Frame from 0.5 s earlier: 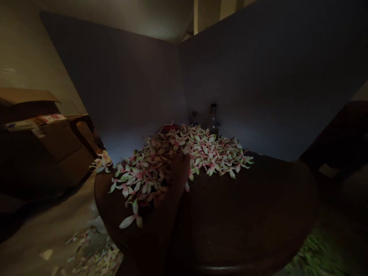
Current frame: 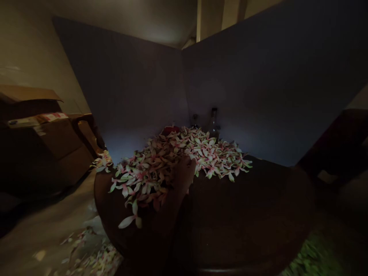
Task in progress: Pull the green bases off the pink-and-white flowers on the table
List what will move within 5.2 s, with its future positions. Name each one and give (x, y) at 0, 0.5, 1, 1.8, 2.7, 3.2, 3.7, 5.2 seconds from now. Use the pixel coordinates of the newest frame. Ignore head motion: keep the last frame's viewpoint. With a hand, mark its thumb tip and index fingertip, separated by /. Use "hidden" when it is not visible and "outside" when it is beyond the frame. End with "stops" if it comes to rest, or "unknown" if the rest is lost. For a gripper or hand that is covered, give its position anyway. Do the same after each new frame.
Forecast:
pink-and-white flower: hidden hidden (197, 163) (203, 168) hidden hidden hidden hidden
left hand: (192, 159)/(189, 167) (193, 158)/(192, 167) (196, 162)/(199, 160) (203, 166)/(204, 166) (194, 158)/(193, 167) (195, 160)/(191, 168) (194, 158)/(188, 167) (192, 157)/(188, 166)

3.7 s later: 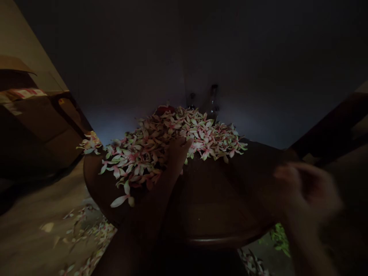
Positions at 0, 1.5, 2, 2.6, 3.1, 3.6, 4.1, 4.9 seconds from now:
left hand: (191, 140)/(185, 149) (189, 138)/(185, 148) (194, 143)/(190, 151) (188, 140)/(185, 149) (194, 146)/(198, 142) (198, 147)/(202, 145) stops

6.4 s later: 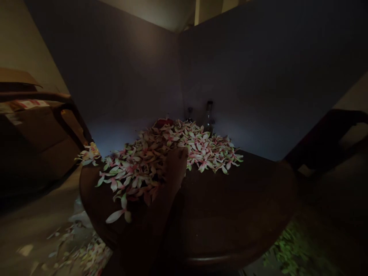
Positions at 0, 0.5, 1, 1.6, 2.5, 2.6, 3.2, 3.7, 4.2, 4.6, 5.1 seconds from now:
left hand: (187, 149)/(188, 158) (187, 151)/(189, 157) (190, 151)/(191, 157) (190, 153)/(193, 152) (194, 157)/(195, 154) (195, 157)/(195, 154) (192, 154)/(194, 157) stops

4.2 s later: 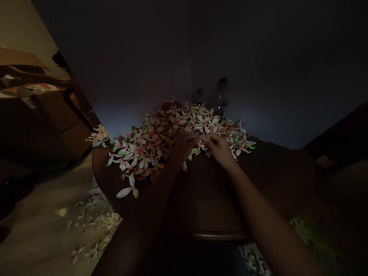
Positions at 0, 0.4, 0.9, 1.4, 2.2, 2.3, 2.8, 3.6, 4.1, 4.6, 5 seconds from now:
pink-and-white flower: (201, 143) (201, 143) (201, 143) (201, 143) (208, 136) (207, 136) (220, 134) (208, 141) stops
small pink-and-white petal piece: hidden hidden hidden hidden hidden hidden (202, 146) (213, 187) stops
left hand: (200, 138)/(202, 140) (202, 138)/(203, 141) (201, 137)/(202, 138) (200, 139)/(202, 141) (179, 130)/(177, 131) (178, 130)/(175, 131) (191, 134)/(191, 130) (206, 138)/(207, 137) (204, 138)/(206, 137) (207, 138)/(206, 144) (207, 138)/(207, 143)
right hand: (203, 138)/(202, 142) (203, 137)/(203, 142) (204, 137)/(203, 142) (203, 138)/(203, 144) (220, 131)/(219, 140) (218, 132)/(217, 141) (237, 126)/(231, 134) (210, 134)/(209, 139) stops

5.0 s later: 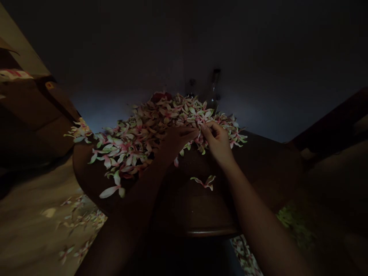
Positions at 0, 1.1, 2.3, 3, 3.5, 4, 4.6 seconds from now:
pink-and-white flower: (200, 134) (198, 135) (209, 134) (240, 143) hidden hidden hidden
small pink-and-white petal piece: (204, 183) (204, 183) (204, 183) (204, 183) (209, 182) (206, 154) hidden
left hand: (199, 131)/(199, 137) (198, 130)/(200, 132) (167, 120)/(168, 120) (201, 134)/(201, 139) (211, 188)/(216, 186) (209, 147)/(213, 149) (194, 131)/(196, 129)
right hand: (202, 125)/(202, 133) (197, 129)/(204, 132) (215, 123)/(218, 128) (234, 143)/(237, 138) unknown

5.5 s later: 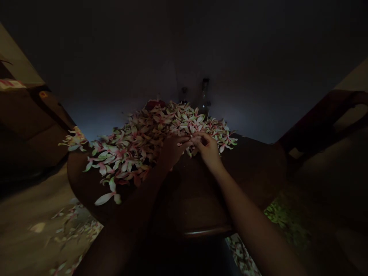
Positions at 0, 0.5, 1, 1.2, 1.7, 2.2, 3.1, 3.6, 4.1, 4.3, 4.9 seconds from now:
pink-and-white flower: (191, 143) (193, 144) (191, 145) (189, 143) (187, 142) (193, 141) (283, 208) hidden hidden hidden hidden
left hand: (191, 142)/(191, 141) (191, 142)/(193, 143) (190, 141)/(193, 143) (184, 138)/(186, 144) unknown
right hand: (192, 138)/(192, 137) (193, 138)/(195, 139) (194, 139)/(195, 134) (192, 140)/(195, 136) (196, 142)/(199, 139) (204, 136)/(206, 134) (279, 204)/(284, 196) unknown

